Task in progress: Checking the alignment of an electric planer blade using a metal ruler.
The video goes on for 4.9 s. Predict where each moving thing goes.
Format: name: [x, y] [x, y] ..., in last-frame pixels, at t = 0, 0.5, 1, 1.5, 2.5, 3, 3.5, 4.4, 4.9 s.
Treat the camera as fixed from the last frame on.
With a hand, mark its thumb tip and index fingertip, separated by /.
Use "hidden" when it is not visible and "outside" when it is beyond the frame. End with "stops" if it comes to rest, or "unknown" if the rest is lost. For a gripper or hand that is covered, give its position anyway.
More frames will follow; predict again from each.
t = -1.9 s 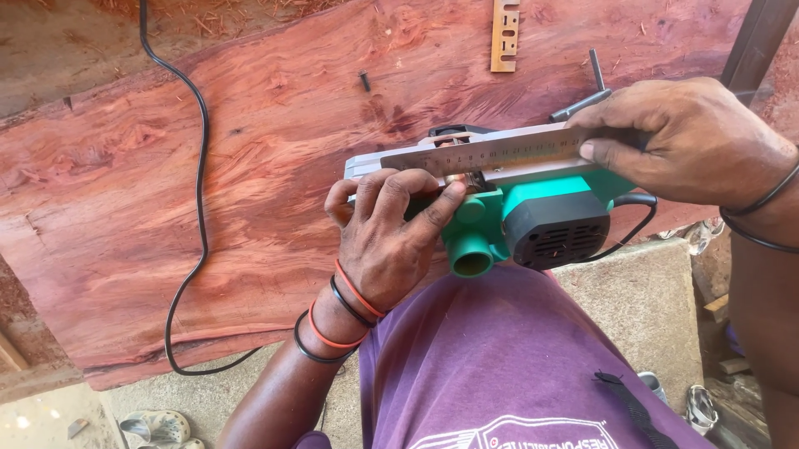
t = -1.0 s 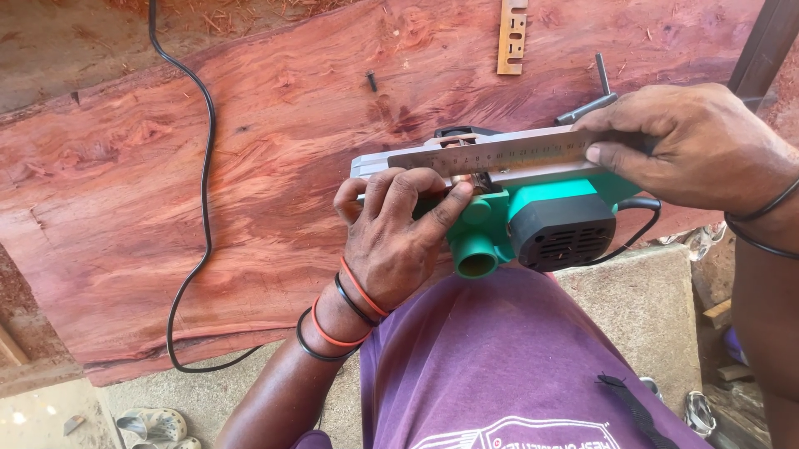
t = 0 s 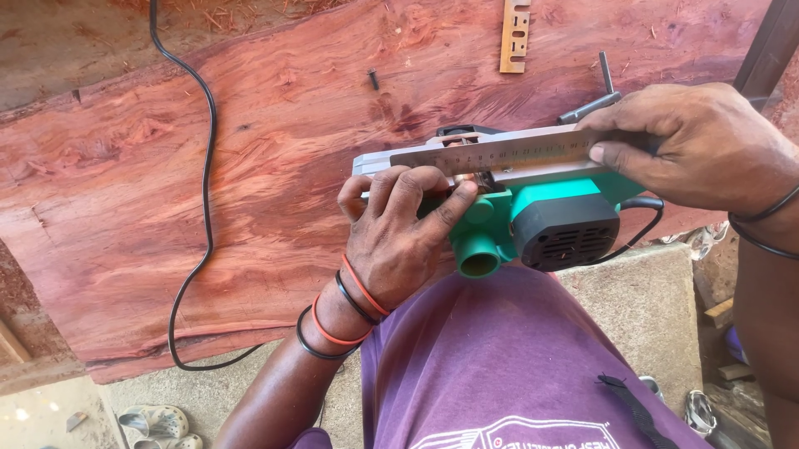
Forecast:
left hand: [463, 242]/[473, 186] [471, 246]/[474, 189] [464, 245]/[473, 188] [453, 221]/[465, 189] [456, 222]/[470, 190] [449, 219]/[472, 188] [458, 222]/[473, 189] [445, 207]/[472, 188] [446, 207]/[471, 188]

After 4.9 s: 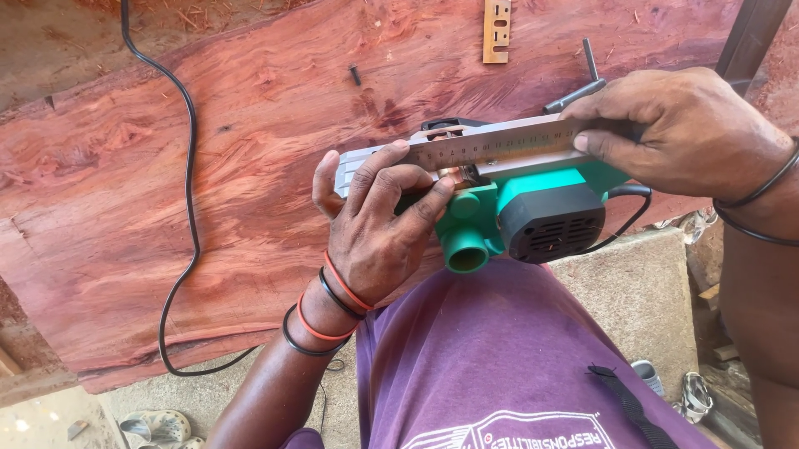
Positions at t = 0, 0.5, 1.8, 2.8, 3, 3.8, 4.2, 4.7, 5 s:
left hand: [431, 203]/[455, 183] [438, 212]/[455, 183] [436, 214]/[455, 184] [454, 227]/[458, 185] stops

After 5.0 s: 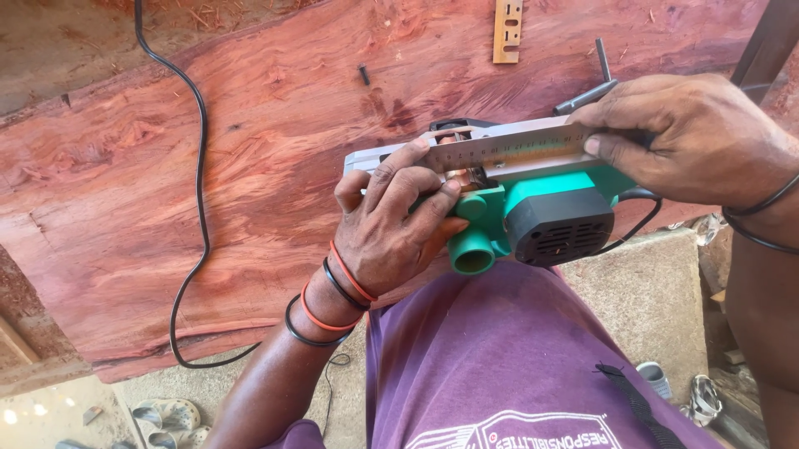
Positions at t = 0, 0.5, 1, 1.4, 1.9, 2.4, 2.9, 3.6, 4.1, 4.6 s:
metal ruler: [521, 146] [519, 144] [517, 141] [514, 140] [512, 140] [513, 142] [513, 140] [611, 149] [604, 165] [608, 169]
left hand: [464, 223]/[459, 185] [464, 224]/[451, 186] [458, 230]/[394, 155] [463, 225]/[440, 187] [464, 222]/[457, 181] [465, 221]/[459, 182] [465, 219]/[461, 180] [463, 222]/[454, 189] stops
right hand: [593, 148]/[580, 120] [593, 146]/[580, 117] [594, 147]/[579, 111] [591, 143]/[572, 112] [588, 143]/[569, 111] [588, 144]/[569, 112] [590, 144]/[573, 112] [721, 149]/[695, 121] [711, 154]/[682, 138] [713, 154]/[688, 134]

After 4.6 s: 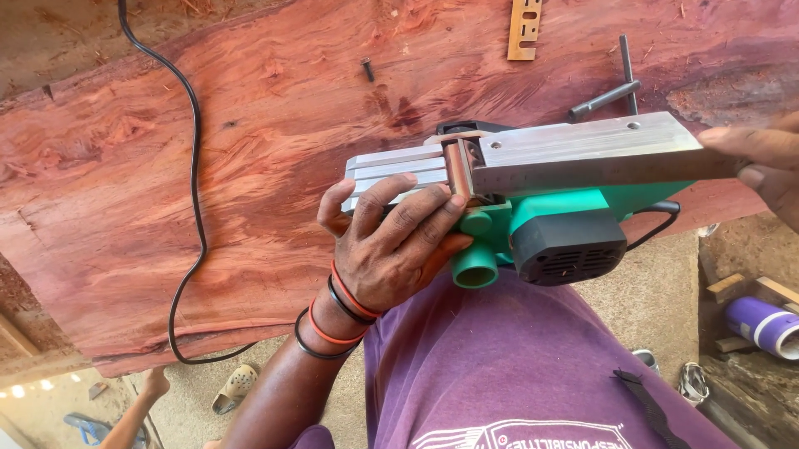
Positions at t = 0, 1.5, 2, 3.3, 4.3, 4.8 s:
metal ruler: [618, 170] [619, 130] [528, 143] [519, 151] stops
right hand: [732, 158]/[706, 136] [727, 136]/[719, 96] [608, 148]/[599, 119] [606, 154]/[586, 122] [604, 152]/[591, 121] [605, 152]/[592, 119]

